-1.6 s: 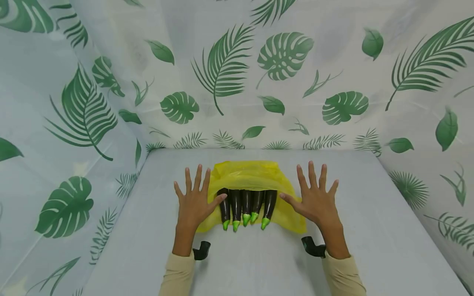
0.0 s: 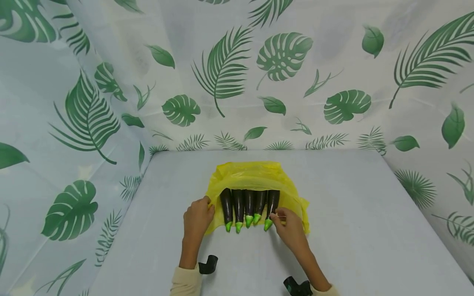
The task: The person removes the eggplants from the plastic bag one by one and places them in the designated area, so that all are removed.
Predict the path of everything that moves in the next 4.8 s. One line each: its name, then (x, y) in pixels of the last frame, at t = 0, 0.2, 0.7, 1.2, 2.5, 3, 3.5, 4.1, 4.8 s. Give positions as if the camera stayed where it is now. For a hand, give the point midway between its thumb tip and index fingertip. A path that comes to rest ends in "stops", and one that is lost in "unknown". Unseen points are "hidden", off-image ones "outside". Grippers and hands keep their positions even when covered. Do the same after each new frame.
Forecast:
dark purple eggplant with green stem: (272, 207) (272, 207) (272, 207) (272, 208) (272, 209) (273, 210) (272, 213) (269, 210) (302, 193)
right hand: (280, 213) (285, 212) (287, 208) (285, 204) (282, 205) (283, 205) (283, 210) (280, 209) (312, 192)

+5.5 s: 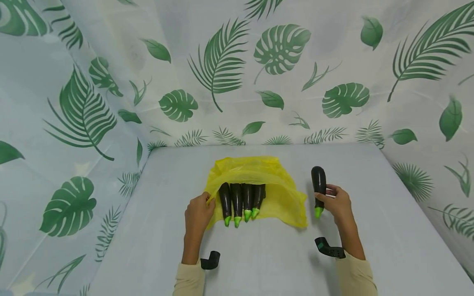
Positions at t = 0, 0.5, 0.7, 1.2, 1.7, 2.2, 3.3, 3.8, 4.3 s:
right hand: (329, 190) (326, 194) (327, 193) (329, 191) (329, 190) (332, 191) (336, 185) (331, 170) (308, 177)

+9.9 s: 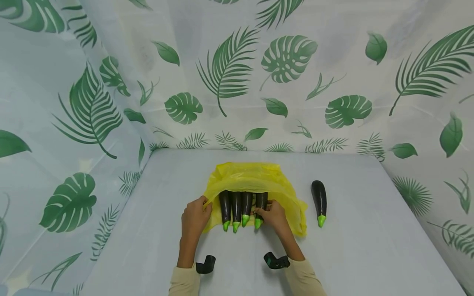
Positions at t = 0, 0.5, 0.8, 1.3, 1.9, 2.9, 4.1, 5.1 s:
dark purple eggplant with green stem: (261, 206) (261, 208) (260, 208) (260, 210) (260, 213) (257, 219) (316, 191) (336, 196)
right hand: (270, 206) (270, 208) (270, 207) (270, 211) (269, 215) (266, 218) (324, 195) (345, 202)

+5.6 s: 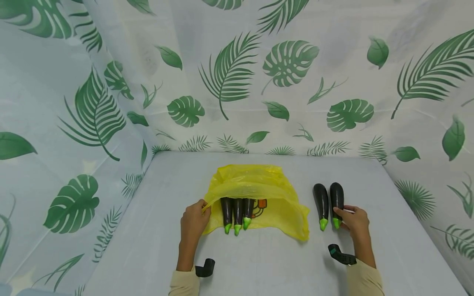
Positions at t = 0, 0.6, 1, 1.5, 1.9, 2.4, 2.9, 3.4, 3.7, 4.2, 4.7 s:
right hand: (347, 208) (346, 207) (346, 208) (346, 209) (347, 209) (347, 209) (350, 207) (347, 195) (332, 188) (301, 193) (275, 207)

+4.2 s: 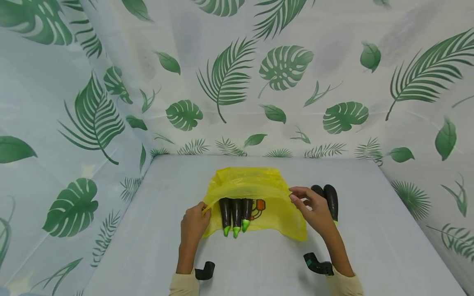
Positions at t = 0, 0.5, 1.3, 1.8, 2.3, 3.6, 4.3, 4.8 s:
right hand: (298, 194) (272, 208) (265, 217) (265, 212) (260, 210) (253, 210) (256, 208) (261, 212)

